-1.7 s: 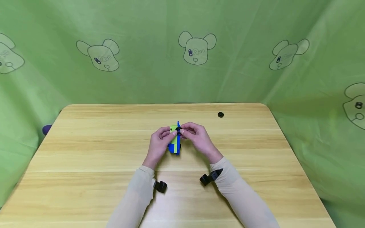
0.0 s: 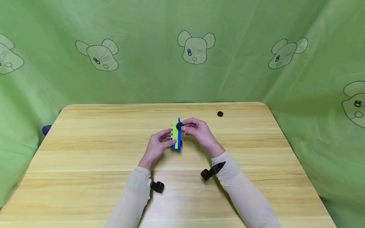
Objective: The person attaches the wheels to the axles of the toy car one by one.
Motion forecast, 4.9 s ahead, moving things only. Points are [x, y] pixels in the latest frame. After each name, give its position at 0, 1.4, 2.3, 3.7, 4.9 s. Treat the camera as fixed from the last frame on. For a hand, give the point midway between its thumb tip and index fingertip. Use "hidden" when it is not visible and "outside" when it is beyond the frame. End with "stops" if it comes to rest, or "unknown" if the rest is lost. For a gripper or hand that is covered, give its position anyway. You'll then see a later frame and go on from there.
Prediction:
black toy wheel: [220, 114] [220, 114] [221, 115] [210, 123] [199, 135]
right hand: [191, 126] [229, 112] [229, 114] [218, 122] [207, 135]

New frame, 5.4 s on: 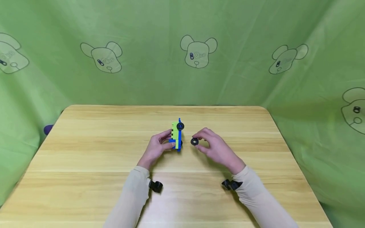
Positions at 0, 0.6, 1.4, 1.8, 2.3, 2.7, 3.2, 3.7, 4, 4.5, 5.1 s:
black toy wheel: [194, 141] [187, 144] [182, 145] stops
right hand: [203, 141] [196, 144] [191, 146] [190, 145] [190, 146] [190, 141] [191, 142] stops

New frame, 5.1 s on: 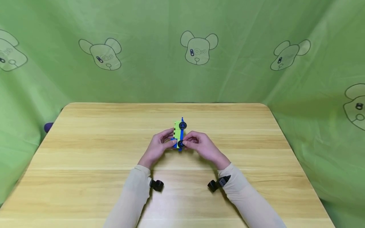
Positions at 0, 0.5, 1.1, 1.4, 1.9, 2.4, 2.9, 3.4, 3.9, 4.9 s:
green and blue toy car: [179, 135] [180, 137] [182, 143] [182, 144] [181, 143] [181, 141] [180, 135] [182, 131] [181, 122] [182, 117]
black toy wheel: [183, 125] [186, 129] [189, 136] [190, 139] [190, 143] [190, 144] [189, 140] [190, 136] [189, 128] [188, 124]
black toy wheel: [181, 144] [181, 147] [181, 153] [180, 154] [176, 154] [173, 150] [172, 142] [173, 138] [173, 129] [174, 124]
left hand: [185, 135] [186, 137] [188, 141] [188, 143] [187, 142] [184, 138] [179, 133] [179, 130] [179, 122] [181, 117]
right hand: [192, 142] [195, 134] [198, 128] [197, 130] [197, 134] [199, 135] [201, 131] [202, 129] [201, 121] [200, 118]

